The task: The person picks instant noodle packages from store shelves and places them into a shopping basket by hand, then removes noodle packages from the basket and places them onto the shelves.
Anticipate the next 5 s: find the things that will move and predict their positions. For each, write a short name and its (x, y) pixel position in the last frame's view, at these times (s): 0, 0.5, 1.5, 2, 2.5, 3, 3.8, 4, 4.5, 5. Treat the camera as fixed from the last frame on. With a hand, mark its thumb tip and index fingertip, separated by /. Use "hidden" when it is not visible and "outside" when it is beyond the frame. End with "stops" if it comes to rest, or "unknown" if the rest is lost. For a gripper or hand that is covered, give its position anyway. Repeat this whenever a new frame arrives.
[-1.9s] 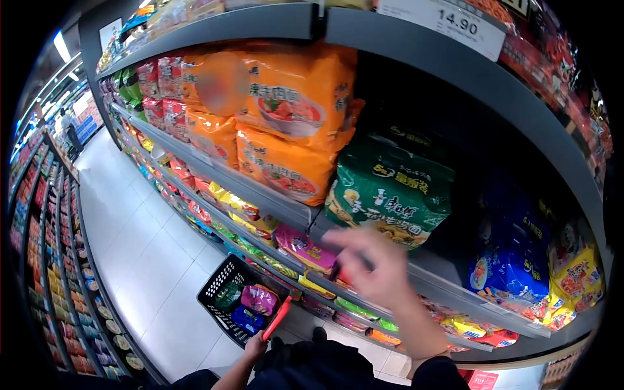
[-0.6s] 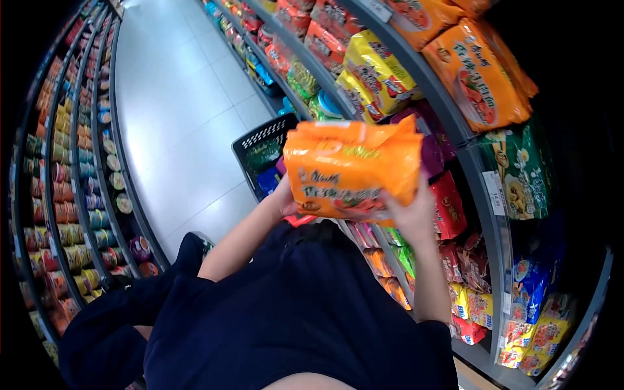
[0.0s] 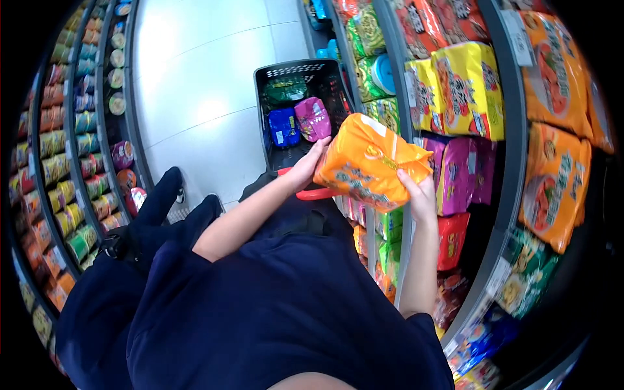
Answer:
black shopping basket with red handle: (302, 117) (302, 117) (310, 105) (315, 102) (322, 101) (312, 87) (307, 79) (310, 74) (317, 71) (317, 71)
bright orange noodle multipack: (372, 163) (319, 118) (299, 115) stops
red noodle multipack: hidden hidden hidden hidden hidden hidden hidden hidden outside (283, 91)
left hand: (321, 138)/(338, 138) (279, 181)/(279, 177) (234, 115)/(235, 118) unknown
right hand: (400, 173)/(405, 156) (325, 121)/(335, 105) (323, 162)/(324, 159) (343, 166)/(343, 165) (344, 157)/(343, 156) (336, 146)/(336, 147) (343, 138)/(342, 135) (369, 121)/(369, 114) (468, 57)/(451, 44) (310, 84)/(310, 89)

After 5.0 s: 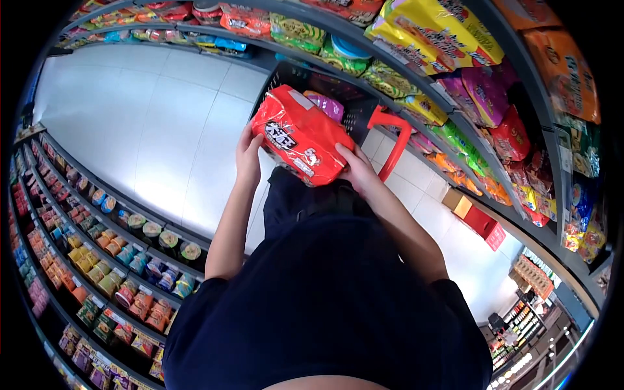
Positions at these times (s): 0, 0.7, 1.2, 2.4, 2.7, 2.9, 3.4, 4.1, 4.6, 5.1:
black shopping basket with red handle: (322, 105) (322, 105) (322, 105) (263, 101) (239, 100) (229, 101) (231, 101) (231, 95) stops
red noodle multipack: (302, 135) (321, 112) (267, 80) stops
yellow noodle multipack with colorful print: (444, 27) (444, 27) (444, 27) (444, 27) (444, 27) (439, 18) (330, 77) (204, 101) (225, 120) (221, 115)
left hand: (260, 135)/(257, 118) (301, 115)/(299, 109) (290, 144)/(292, 142) (312, 146)/(315, 133) (277, 155)/(287, 141) (273, 154)/(279, 142) (287, 149)/(292, 137) (285, 139)/(289, 133) (271, 138)/(273, 135) (267, 137)/(269, 134)
right hand: (340, 145)/(338, 139) (352, 109)/(362, 103) (394, 148)/(399, 134) (414, 94)/(416, 90) (492, 56)/(496, 61) (486, 38)/(480, 44) (398, 72)/(394, 71) (196, 91)/(193, 89) (211, 112)/(207, 111) (243, 58)/(242, 51)

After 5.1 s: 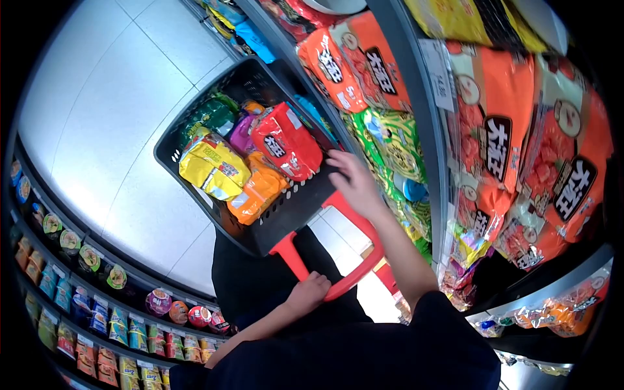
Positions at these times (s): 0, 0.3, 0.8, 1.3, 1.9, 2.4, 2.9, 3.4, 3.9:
black shopping basket with red handle: (249, 158) (254, 164) (254, 164) (254, 164) (254, 164) (254, 164) (276, 166) (266, 158) (257, 164)
bright green noodle multipack: (392, 141) (392, 141) (394, 155) (355, 188) (235, 108) (239, 96) stops
left hand: (323, 292)/(325, 288) (317, 280)/(326, 255) (395, 179)/(400, 139) (336, 236)/(317, 208) (229, 174)/(210, 159) (236, 147)/(223, 132) (290, 222)/(294, 220) (271, 223)/(275, 218) (239, 226)/(238, 224)
right hand: (334, 175)/(334, 154) (415, 193)/(413, 186) (410, 193)/(406, 188) (385, 216)/(384, 211) (267, 101)/(268, 93) (285, 157)/(278, 144) (396, 222)/(396, 215) (398, 203)/(390, 200) (412, 103)/(409, 99)

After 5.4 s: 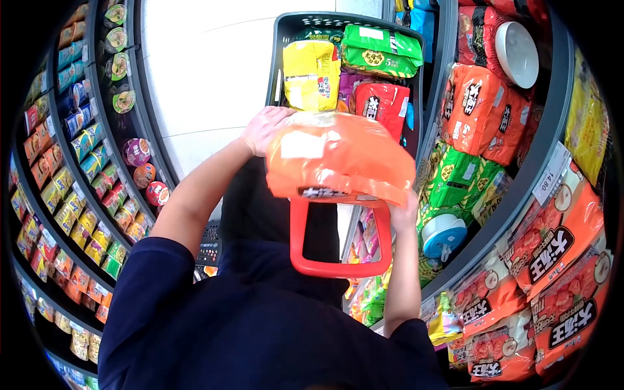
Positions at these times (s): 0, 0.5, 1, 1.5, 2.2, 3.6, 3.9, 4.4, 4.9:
black shopping basket with red handle: (346, 93) (365, 94) (376, 102) (365, 100) (370, 138) (391, 15) (393, 30) (423, 73) (427, 25)
coral orange noodle multipack: (339, 159) (319, 155) outside stops
left hand: (289, 135)/(296, 118) (297, 137)/(305, 116) (298, 143)/(305, 115) (295, 142)/(304, 120) (291, 115)/(304, 98) (347, 56)/(381, 30) (348, 64)/(359, 25) (403, 110)/(368, 58) (410, 45)/(376, 4)
right hand: (384, 192)/(388, 177) (367, 179)/(366, 160) (371, 198)/(376, 187) (374, 255)/(374, 259) (370, 257)/(370, 257) (297, 245)/(299, 241) (293, 248)/(294, 245) (340, 247)/(337, 242) (352, 236)/(354, 230)

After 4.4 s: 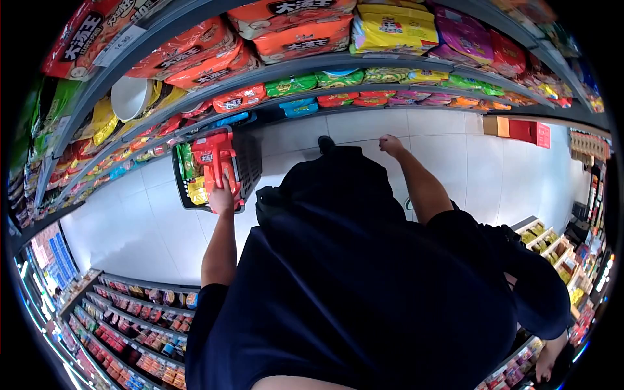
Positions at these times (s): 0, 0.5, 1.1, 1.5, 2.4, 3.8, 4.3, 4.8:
black shopping basket with red handle: (215, 169) (203, 169) (166, 193) (156, 206) (139, 194) (120, 223) (155, 188) (132, 201)
yellow and black noodle multipack: (95, 120) (95, 120) (95, 120) (95, 120) (95, 128) (131, 189) (157, 162) (126, 175)
left hand: (224, 175)/(219, 185) (209, 177)/(204, 187) (191, 187)/(186, 190) (179, 192)/(178, 198) (165, 190)/(167, 196) (122, 219)/(123, 212) (141, 175)/(140, 171) (162, 231)/(162, 227)
right hand: (378, 142)/(378, 144) (361, 137)/(360, 134) (297, 122)/(297, 121) (138, 150)/(136, 147) (87, 137)/(83, 123) (123, 190)/(123, 175) (167, 159)/(172, 153) (151, 197)/(151, 196)

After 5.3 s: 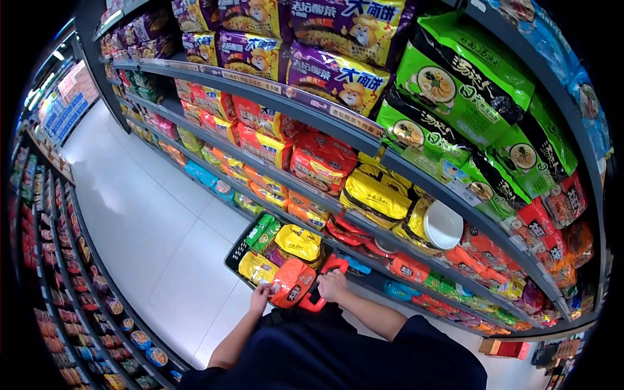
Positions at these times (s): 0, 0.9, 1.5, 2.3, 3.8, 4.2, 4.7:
black shopping basket with red handle: (278, 261) (251, 244) (236, 232) (236, 227) (230, 224) stops
purple and yellow noodle multipack: (195, 12) (195, 12) (195, 12) (195, 12) (192, 13) (151, 131) (197, 234)
left hand: (267, 288)/(271, 285) (282, 279)/(284, 276) (261, 267)/(264, 262) (247, 199)/(247, 187) (165, 7)/(171, 6) (122, 127)/(127, 125) (177, 240)/(175, 234)
right hand: (321, 284)/(322, 283) (280, 262)/(285, 261) (261, 251)/(264, 250) (255, 245)/(257, 245) (253, 230)/(253, 231) (231, 211)/(231, 213) (207, 224)/(212, 229)

